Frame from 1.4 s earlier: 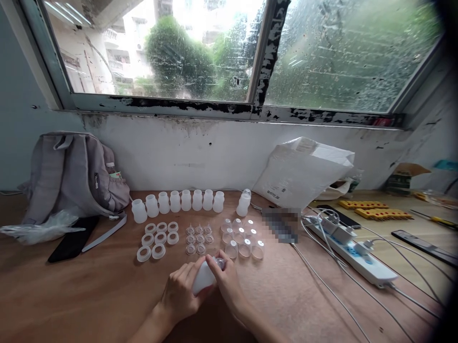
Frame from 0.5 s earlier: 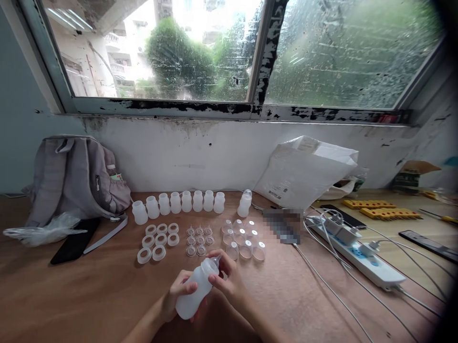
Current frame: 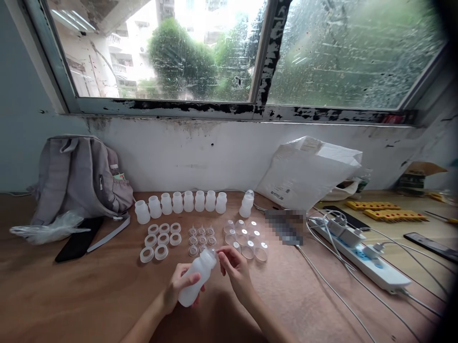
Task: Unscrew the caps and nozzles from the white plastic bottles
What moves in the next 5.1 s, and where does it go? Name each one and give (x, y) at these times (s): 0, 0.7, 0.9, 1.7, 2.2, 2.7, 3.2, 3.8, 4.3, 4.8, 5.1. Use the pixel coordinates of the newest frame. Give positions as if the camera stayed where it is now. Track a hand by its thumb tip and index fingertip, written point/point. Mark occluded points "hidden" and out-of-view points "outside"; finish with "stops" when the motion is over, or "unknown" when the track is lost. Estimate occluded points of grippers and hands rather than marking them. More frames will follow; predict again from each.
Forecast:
white plastic bottle: (195, 280) (196, 284) (196, 284) (194, 285) (189, 272) (191, 250) (223, 214) (231, 206) stops
white screw ring: (208, 259) (212, 263) (211, 263) (211, 265) (217, 259) (201, 283) (201, 283) (201, 282) (195, 278) stops
clear silicone nozzle: (214, 253) (217, 257) (217, 257) (217, 259) (220, 254) (201, 281) (201, 281) (201, 279) (198, 276) stops
left hand: (200, 274)/(203, 279) (204, 276)/(206, 283) (202, 274)/(207, 282) (200, 275)/(207, 284) (187, 257)/(201, 261) (191, 259)/(188, 242) (203, 277)/(195, 246) (205, 300)/(203, 274) (198, 289)/(197, 273) (191, 284)/(195, 272) (193, 284)/(197, 274)
right hand: (220, 253)/(218, 256) (221, 251)/(221, 256) (221, 251)/(221, 256) (221, 252)/(218, 255) (224, 250)/(221, 248) (210, 265)/(210, 249) (231, 217)/(231, 217) (234, 202)/(233, 201) (224, 210)/(222, 208) (198, 280)/(197, 276) (201, 276)/(201, 274)

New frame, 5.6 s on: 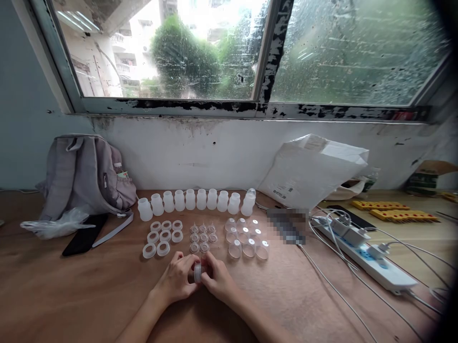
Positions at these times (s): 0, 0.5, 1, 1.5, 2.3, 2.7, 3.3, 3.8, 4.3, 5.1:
white screw ring: (197, 272) (186, 262) (180, 253) (176, 250) stops
clear silicone nozzle: (201, 272) (208, 260) (215, 249) stops
white plastic bottle: (248, 206) (248, 206) (248, 206) (248, 206) (248, 206) (248, 206) (246, 207) (257, 205) (195, 265) (198, 272)
clear dome cap: (251, 193) (251, 193) (251, 193) (251, 193) (251, 193) (251, 193) (251, 194) (268, 195) (215, 251) (220, 268)
white screw ring: (250, 197) (250, 197) (250, 197) (250, 197) (250, 197) (250, 197) (250, 198) (265, 198) (209, 255) (214, 269)
clear silicone nozzle: hidden hidden hidden hidden hidden hidden hidden hidden (215, 251) (220, 267)
left hand: (199, 279)/(202, 268) (191, 268)/(187, 256) (182, 256)/(179, 244) (178, 252)/(175, 239) (177, 251)/(174, 238) (179, 252)/(176, 238) (195, 266)/(202, 254) (194, 265)/(201, 253) (201, 279)/(198, 249) (206, 282)/(207, 269)
right hand: (208, 276)/(205, 270) (209, 262)/(206, 257) (217, 251)/(213, 243) (217, 249)/(213, 244) (217, 249)/(214, 245) (218, 251)/(215, 240) (248, 198)/(252, 186) (260, 198)/(266, 187) (212, 253)/(217, 248) (221, 250)/(229, 270)

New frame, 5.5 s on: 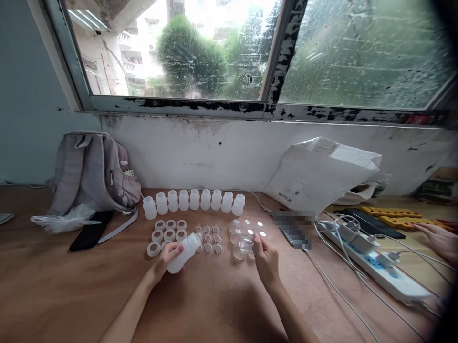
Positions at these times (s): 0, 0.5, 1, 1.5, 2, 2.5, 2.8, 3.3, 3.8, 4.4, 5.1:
white plastic bottle: (182, 255) (176, 249) (179, 253) (196, 272) (193, 287) (185, 265) (190, 272) (189, 270) (182, 251) (191, 250) (258, 205)
clear dome cap: (248, 244) (238, 270) (238, 257) (254, 268) stops
white screw ring: (194, 241) (184, 230) (183, 232) (208, 253) (211, 265) (199, 245) (206, 253) (207, 251) (205, 258) (201, 271) (199, 269)
clear silicone nozzle: (200, 234) (187, 223) (185, 224) (212, 248) (217, 259) (206, 239) (212, 248) (212, 245) (206, 251) (200, 268) (199, 267)
left hand: (185, 246)/(192, 249) (174, 239)/(185, 239) (174, 238)/(189, 238) (201, 263)/(207, 261) (193, 271)/(210, 282) (184, 253)/(202, 258) (192, 260)/(206, 267) (191, 259)/(205, 266) (182, 243)/(193, 240) (196, 257)/(189, 242) (203, 275)/(204, 258)
right hand: (255, 235)/(256, 252) (238, 268)/(237, 261) (233, 250)/(233, 248) (204, 245)/(210, 254) (205, 258)/(209, 259) (213, 243)/(212, 248) (216, 240)/(216, 247) (217, 240)/(214, 241) (210, 246)/(208, 248) (204, 251)/(203, 241) (262, 202)/(263, 200)

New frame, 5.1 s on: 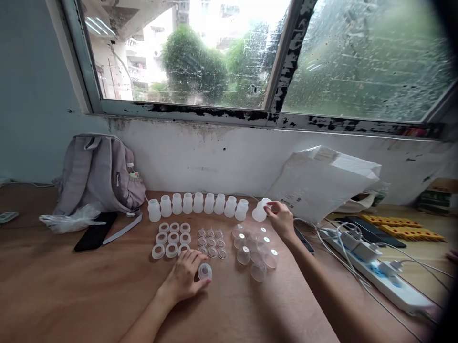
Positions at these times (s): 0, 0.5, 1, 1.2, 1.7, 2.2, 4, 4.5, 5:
white screw ring: (205, 272) (203, 273) (201, 267) (200, 266) (203, 275) (202, 280) (151, 272) stops
clear silicone nozzle: (205, 271) (204, 270) (202, 264) (204, 264) (207, 273) (207, 280) (201, 271) stops
left hand: (208, 279)/(209, 261) (207, 283)/(206, 266) (202, 274)/(205, 260) (200, 272)/(205, 257) (205, 283)/(211, 269) (205, 289)/(207, 273) unknown
right hand: (265, 207)/(266, 205) (256, 209)/(256, 207) (222, 247)/(218, 243) (207, 273)/(204, 264) (214, 281)/(212, 275) (214, 285)/(209, 278) (234, 307)/(227, 304) (235, 306)/(229, 304) (222, 298)/(218, 303)

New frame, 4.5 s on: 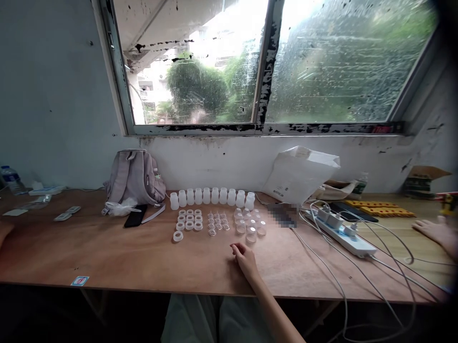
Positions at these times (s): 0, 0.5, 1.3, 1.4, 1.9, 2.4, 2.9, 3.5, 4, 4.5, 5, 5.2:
white screw ring: (198, 226) (198, 226) (200, 229) (203, 227) (212, 228) (214, 230) (217, 231) (215, 235) (214, 235) (213, 237) (215, 231) (216, 231)
clear silicone nozzle: (212, 232) (212, 232) (213, 230) (215, 226) (220, 222) (218, 225) (219, 225) (216, 227) (216, 227) (215, 229) (216, 224) (217, 224)
right hand: (233, 245)/(231, 248) (226, 247)/(224, 250) (216, 233)/(214, 230) (217, 232)/(215, 228) (222, 228)/(221, 224) (221, 233)/(217, 222) (218, 225)/(216, 226) (217, 230)/(215, 229) (217, 229)/(215, 230) (216, 230)/(216, 233) (218, 231)/(216, 227) (218, 231)/(215, 227)

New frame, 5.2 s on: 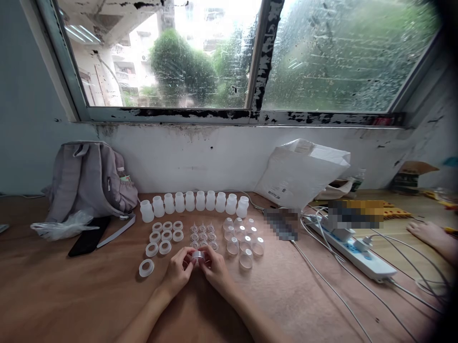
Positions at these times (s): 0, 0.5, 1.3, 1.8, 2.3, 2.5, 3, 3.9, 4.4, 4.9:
right hand: (201, 260)/(197, 254) (202, 259)/(200, 254) (202, 260)/(200, 256) (202, 261)/(200, 257) (202, 260)/(200, 257) (200, 258)/(199, 257) (200, 259)/(201, 262) (203, 249)/(202, 247) stops

